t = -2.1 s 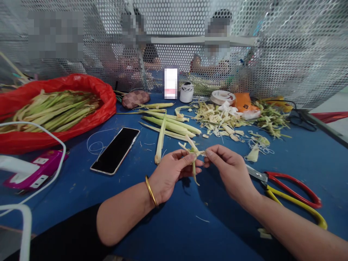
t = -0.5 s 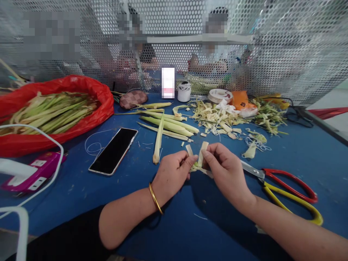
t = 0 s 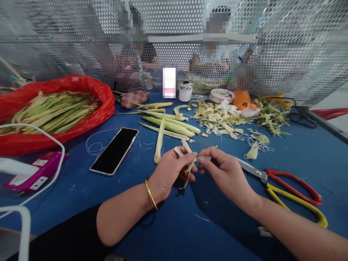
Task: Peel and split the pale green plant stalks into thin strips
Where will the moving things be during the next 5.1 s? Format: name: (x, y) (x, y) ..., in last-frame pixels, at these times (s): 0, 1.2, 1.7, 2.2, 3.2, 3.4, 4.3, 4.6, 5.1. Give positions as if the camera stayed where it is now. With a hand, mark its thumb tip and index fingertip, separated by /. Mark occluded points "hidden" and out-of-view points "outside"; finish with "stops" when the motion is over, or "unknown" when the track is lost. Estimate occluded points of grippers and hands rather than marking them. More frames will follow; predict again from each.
pale green stalk piece with splayed strips: (190, 161) (193, 156) (193, 168) (200, 172) (197, 173) (199, 183) (192, 168) (189, 148) (194, 151)
left hand: (198, 152)/(194, 158) (201, 159)/(199, 164) (207, 172)/(205, 176) (206, 177)/(200, 190) (206, 173)/(209, 180) (212, 176)/(213, 184) (204, 160)/(207, 168) (192, 147)/(197, 142) (202, 154)/(201, 146)
right hand: (198, 157)/(198, 162) (203, 154)/(200, 144) (199, 160)/(202, 169) (205, 157)/(207, 167) (204, 151)/(208, 159) (220, 137)/(220, 144) (206, 149)/(202, 151) (219, 140)/(215, 147) (192, 158)/(192, 171)

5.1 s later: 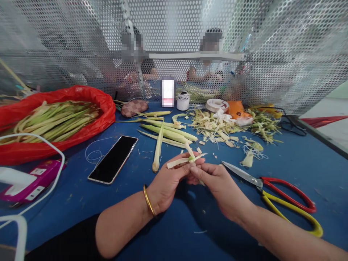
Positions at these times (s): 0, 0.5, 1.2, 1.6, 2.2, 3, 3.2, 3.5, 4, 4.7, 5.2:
pale green stalk piece with splayed strips: (191, 159) (189, 159) (184, 154) (190, 160) (185, 152) (187, 160) (177, 149) (199, 174) (196, 183) stops
left hand: (199, 162)/(198, 154) (196, 161)/(195, 155) (188, 154)/(190, 149) (195, 162)/(195, 155) (187, 152)/(190, 150) (196, 163)/(194, 156) (185, 153)/(186, 149) (206, 181)/(207, 178) (212, 181)/(206, 188) (206, 179)/(200, 186) (203, 180)/(201, 185)
right hand: (189, 167)/(190, 179) (189, 171)/(191, 186) (195, 167)/(192, 165) (190, 170)/(192, 184) (188, 180)/(195, 197) (194, 174)/(194, 183) (188, 196)/(184, 195) (206, 163)/(202, 168) (204, 168)/(205, 178) (208, 175)/(207, 183) (209, 172)/(209, 179)

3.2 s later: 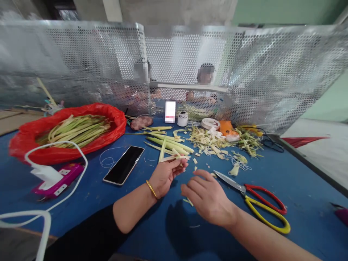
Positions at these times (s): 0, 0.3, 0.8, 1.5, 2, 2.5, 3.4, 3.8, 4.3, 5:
pale green stalk piece with splayed strips: (178, 157) (194, 174) (192, 182) (191, 185) (193, 184) (191, 180) (193, 174) (197, 184) (199, 190) (192, 178)
left hand: (184, 160)/(185, 158) (198, 178)/(199, 178) (203, 179)/(199, 186) (199, 179)/(195, 185) (197, 180)/(196, 185) (198, 177)/(196, 181) (196, 176)/(197, 171) (203, 187)/(201, 194) (207, 193)/(199, 205) (200, 176)/(198, 178)
right hand: (186, 191)/(183, 192) (199, 167)/(196, 171) (198, 171)/(199, 180) (201, 177)/(200, 183) (202, 175)/(202, 180) (198, 173)/(195, 174) (200, 172)/(199, 179) (196, 176)/(195, 181) (197, 175)/(198, 181) (197, 179)/(200, 189)

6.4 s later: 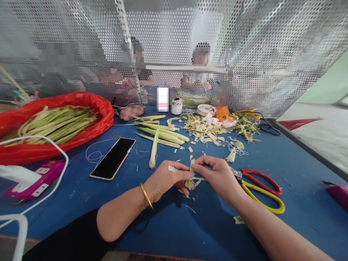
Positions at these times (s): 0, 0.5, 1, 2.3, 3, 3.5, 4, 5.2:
pale green stalk piece with splayed strips: (189, 177) (158, 140) (159, 142) (186, 157) (185, 185) stops
wide tapered pale husk piece: (231, 156) (231, 156) (231, 156) (233, 155) (234, 133) (196, 146) (195, 151) (203, 161)
left hand: (196, 174)/(196, 178) (161, 138)/(164, 140) (161, 140)/(164, 142) (187, 156)/(186, 154) (196, 162)/(194, 153) (193, 143)/(192, 148) (188, 144)/(186, 147) (202, 160)/(201, 163)
right hand: (193, 164)/(195, 172) (187, 227)/(174, 217) (176, 165)/(178, 153) (241, 153)/(231, 156) (229, 134)/(224, 132) (197, 155)/(192, 159) (239, 134)/(243, 138) (204, 156)/(206, 162)

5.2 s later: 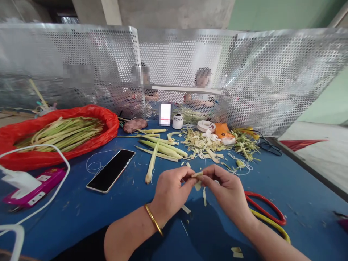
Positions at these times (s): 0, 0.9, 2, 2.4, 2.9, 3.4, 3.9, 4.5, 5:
wide tapered pale husk piece: (197, 179) (195, 167) (197, 173) (193, 182) (193, 179) (192, 178) (192, 177) (194, 182) (196, 183)
left hand: (198, 178)/(197, 181) (203, 174)/(198, 180) (194, 170)/(193, 179) (195, 167)/(195, 185) (196, 171)/(198, 184) (194, 170)/(195, 180) (197, 174)/(197, 176) (195, 179)/(195, 179) (199, 175)/(200, 181)
right hand: (200, 174)/(202, 180) (205, 183)/(196, 184) (210, 170)/(209, 171) (197, 179)/(200, 183) (201, 177)/(197, 180) (201, 177)/(198, 183) (199, 178)/(195, 180) (200, 179)/(203, 186) (201, 178)/(204, 186)

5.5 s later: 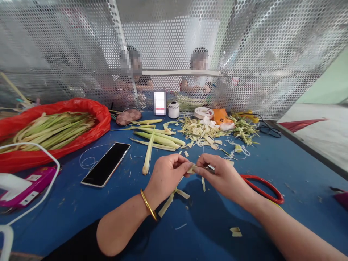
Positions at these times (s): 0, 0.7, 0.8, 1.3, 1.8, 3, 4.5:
wide tapered pale husk piece: (192, 169) (191, 158) (189, 153) (198, 163) (200, 164) (190, 162) (188, 157)
left hand: (193, 163)/(192, 168) (184, 154)/(182, 159) (182, 151)/(180, 156) (192, 164)/(194, 171) (194, 166)/(196, 173) (194, 162)/(191, 169) (193, 164)/(190, 166)
right hand: (195, 166)/(201, 174) (208, 153)/(214, 158) (211, 145)/(215, 150) (198, 156)/(199, 166) (198, 155)/(202, 167) (198, 167)/(192, 169) (197, 166)/(193, 171)

